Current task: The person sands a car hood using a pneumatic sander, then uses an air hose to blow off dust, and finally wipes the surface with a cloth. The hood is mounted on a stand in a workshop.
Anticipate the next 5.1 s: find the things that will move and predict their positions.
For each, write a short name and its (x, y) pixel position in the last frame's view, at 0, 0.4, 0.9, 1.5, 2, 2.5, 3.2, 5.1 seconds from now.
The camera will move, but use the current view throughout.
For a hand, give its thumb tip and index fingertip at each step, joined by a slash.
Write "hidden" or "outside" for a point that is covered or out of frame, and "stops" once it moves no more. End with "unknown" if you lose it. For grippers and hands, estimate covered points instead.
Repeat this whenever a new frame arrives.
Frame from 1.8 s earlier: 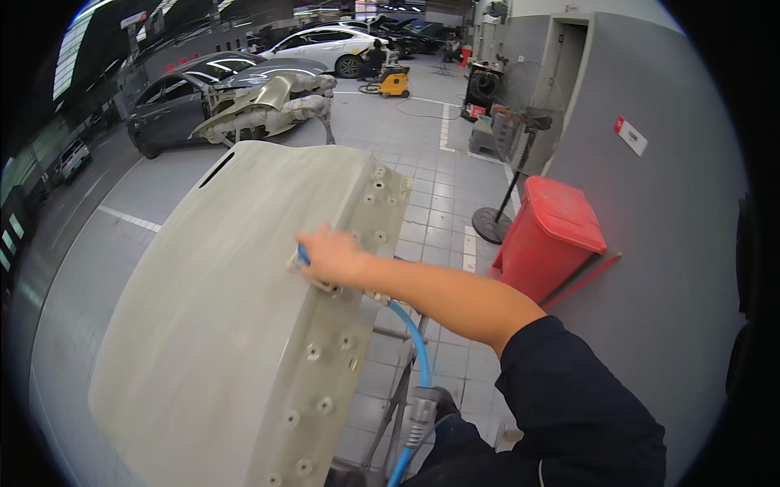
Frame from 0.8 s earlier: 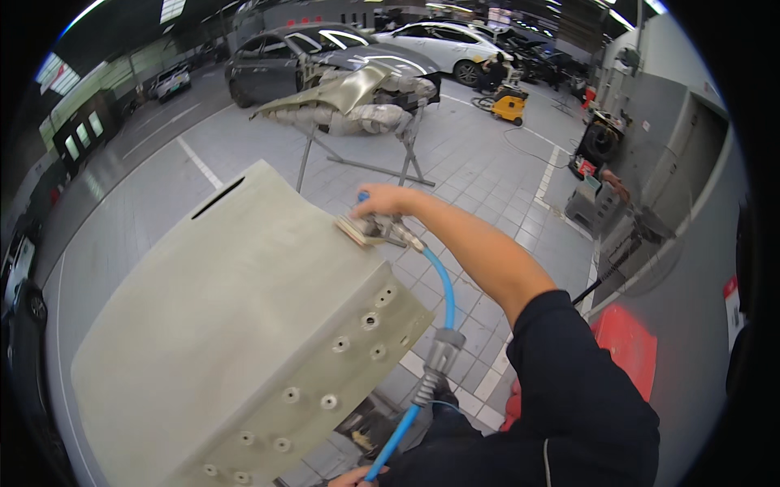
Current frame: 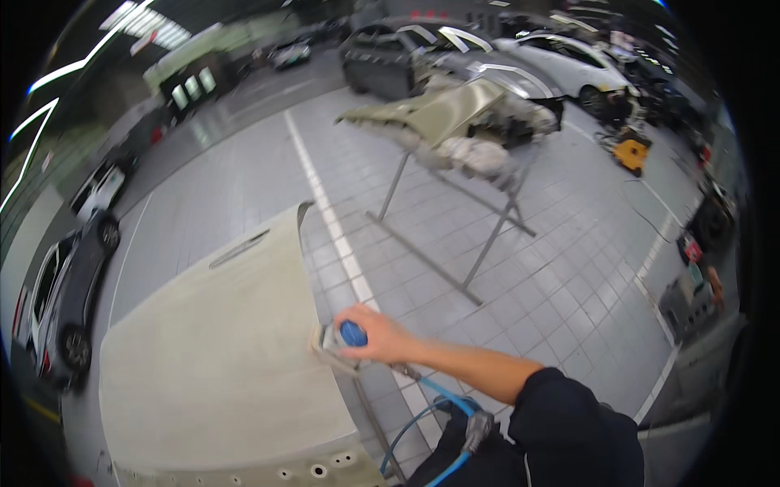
blue pneumatic sander: (342, 342) (299, 238) (322, 196) (301, 357) (228, 410) (149, 413) (114, 448) hidden
blue air hose: (473, 418) (416, 304) (380, 272) (476, 321) outside outside outside hidden
left hand: outside (416, 440)/(413, 429) (414, 387)/(403, 383) (431, 483)/(431, 469) outside outside outside unknown
right hand: (345, 353)/(341, 327) (297, 244)/(297, 225) (303, 205)/(308, 199) (310, 367)/(284, 351) (224, 418)/(206, 390) (139, 414)/(132, 396) (107, 446)/(107, 437) unknown

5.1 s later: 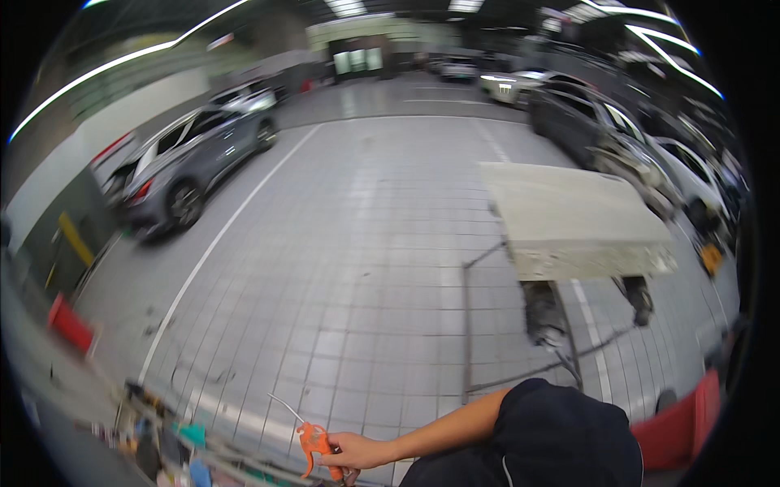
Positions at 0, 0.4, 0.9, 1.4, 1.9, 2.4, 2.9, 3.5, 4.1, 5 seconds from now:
blue air hose: hidden (479, 425) (567, 380) (559, 326) (558, 386) (604, 348) (659, 335) (672, 304) (681, 270) (632, 214)
orange air blow gun: (316, 443) (513, 360) (606, 367) (576, 272) (545, 315) (609, 270) (669, 270) (646, 251) (633, 223) (595, 172)
left hand: outside/(353, 486) (492, 401)/(494, 400) (576, 381)/(567, 388) (560, 345)/(557, 320) (510, 290)/(497, 263) (542, 288)/(528, 254) (617, 291)/(609, 258) (645, 302)/(642, 290) (656, 279)/(657, 283) (638, 237)/(634, 233)
right hand: (315, 459)/(321, 459) (508, 379)/(499, 361) (619, 369)/(620, 358) (573, 282)/(567, 279) (544, 315)/(534, 325) (606, 270)/(599, 272) (666, 268)/(665, 277) (648, 255)/(643, 263) (644, 224)/(646, 229) (595, 177)/(596, 176)

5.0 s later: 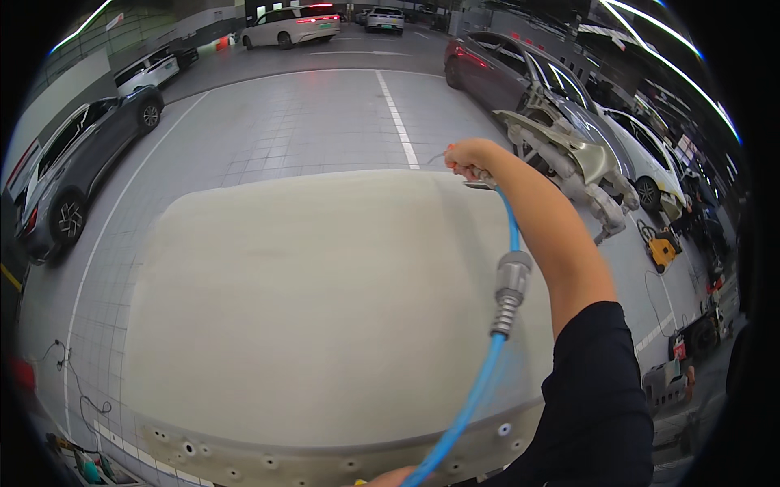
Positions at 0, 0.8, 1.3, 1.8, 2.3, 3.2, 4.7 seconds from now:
blue air hose: (506, 310) (440, 362) (255, 454) outside hidden (245, 411) (563, 408)
orange air blow gun: (451, 156) (466, 139) (191, 241) (203, 287) (270, 348) (205, 209) (449, 218)
left hand: outside/(418, 462) outside outside outside unknown
right hand: (451, 164)/(453, 164) (474, 156)/(478, 164) (193, 246)/(208, 258) (195, 301)/(219, 312) (258, 367)/(270, 358) (189, 236)/(197, 244) (436, 229)/(436, 233)

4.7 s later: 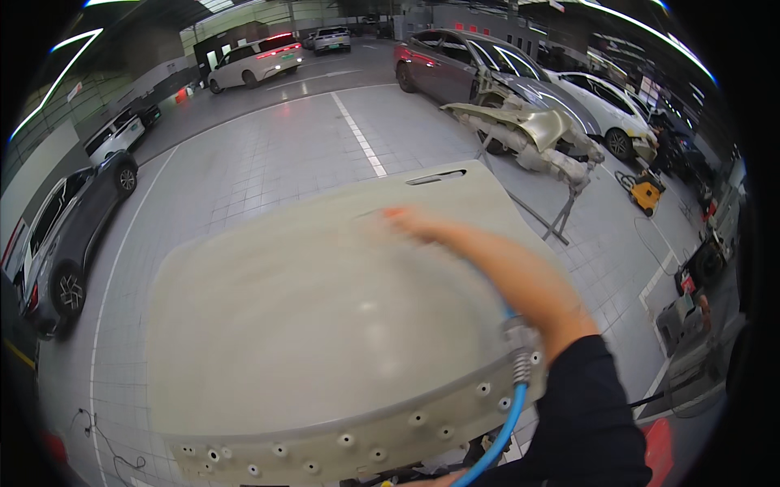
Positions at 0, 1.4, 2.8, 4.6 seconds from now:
blue air hose: (520, 365) outside (130, 354) (366, 165)
orange air blow gun: (394, 215) outside (180, 265) (487, 180)
left hand: outside/(462, 475) (135, 483)/outside (141, 328)/(142, 330) (319, 134)/(327, 137)
right hand: (383, 228)/(386, 231) outside (175, 257)/(184, 270) (479, 187)/(473, 191)

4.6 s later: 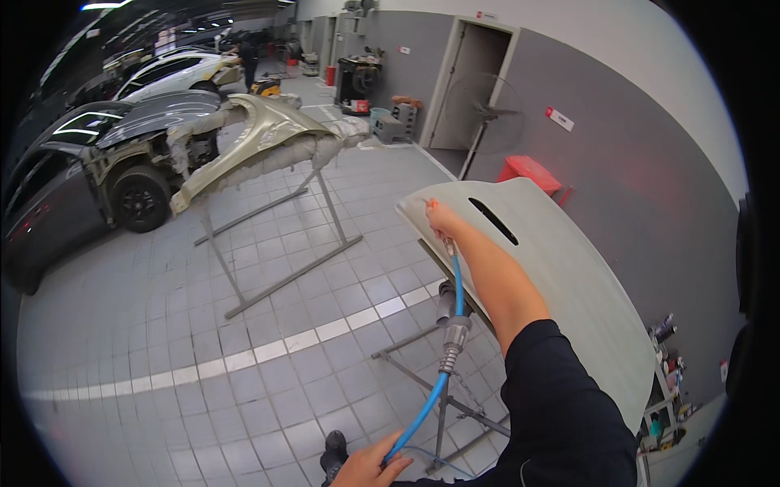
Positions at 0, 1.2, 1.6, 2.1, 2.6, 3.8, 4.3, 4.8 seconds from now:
blue air hose: (453, 343) outside outside (665, 444) (681, 408) (670, 401) (661, 384) (661, 384)
orange air blow gun: (433, 209) outside outside (677, 449) (683, 415) (669, 380) (666, 374) (666, 374)
left hand: (406, 458)/(406, 439) (558, 429)/(544, 445) (599, 448)/(602, 437) (634, 441)/(640, 412) (640, 355)/(638, 340) (654, 370)/(648, 374) (657, 369)/(652, 369) (685, 334)/(680, 336)
right hand: (437, 221)/(441, 228) outside outside (656, 468)/(650, 465) (671, 423)/(663, 423) (659, 384)/(662, 384) (674, 423)/(676, 426) unknown

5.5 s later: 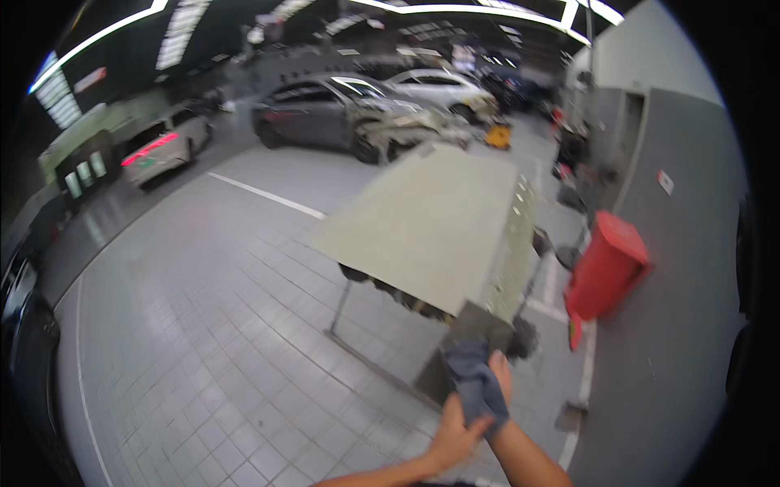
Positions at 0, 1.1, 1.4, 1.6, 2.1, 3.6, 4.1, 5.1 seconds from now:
gray-blue cloth: (475, 382) (564, 402) (559, 374) (533, 398) (478, 264) (429, 249) (426, 179) (393, 229)
dark abrasive sheet: (475, 326) (648, 470) hidden hidden hidden hidden hidden hidden
left hand: (484, 409)/(467, 385) (560, 423)/(569, 406) (558, 415)/(568, 402) (557, 413)/(558, 402) (431, 351)/(428, 345) (351, 315)/(354, 328) (357, 315)/(354, 325) (282, 286)/(280, 294)
right hand: (497, 348)/(478, 345) (586, 403)/(569, 388) (574, 369)/(554, 358) (549, 383)/(526, 380) (457, 278)/(478, 261) (427, 262)/(411, 245) (436, 207)/(424, 197) (392, 232)/(391, 214)

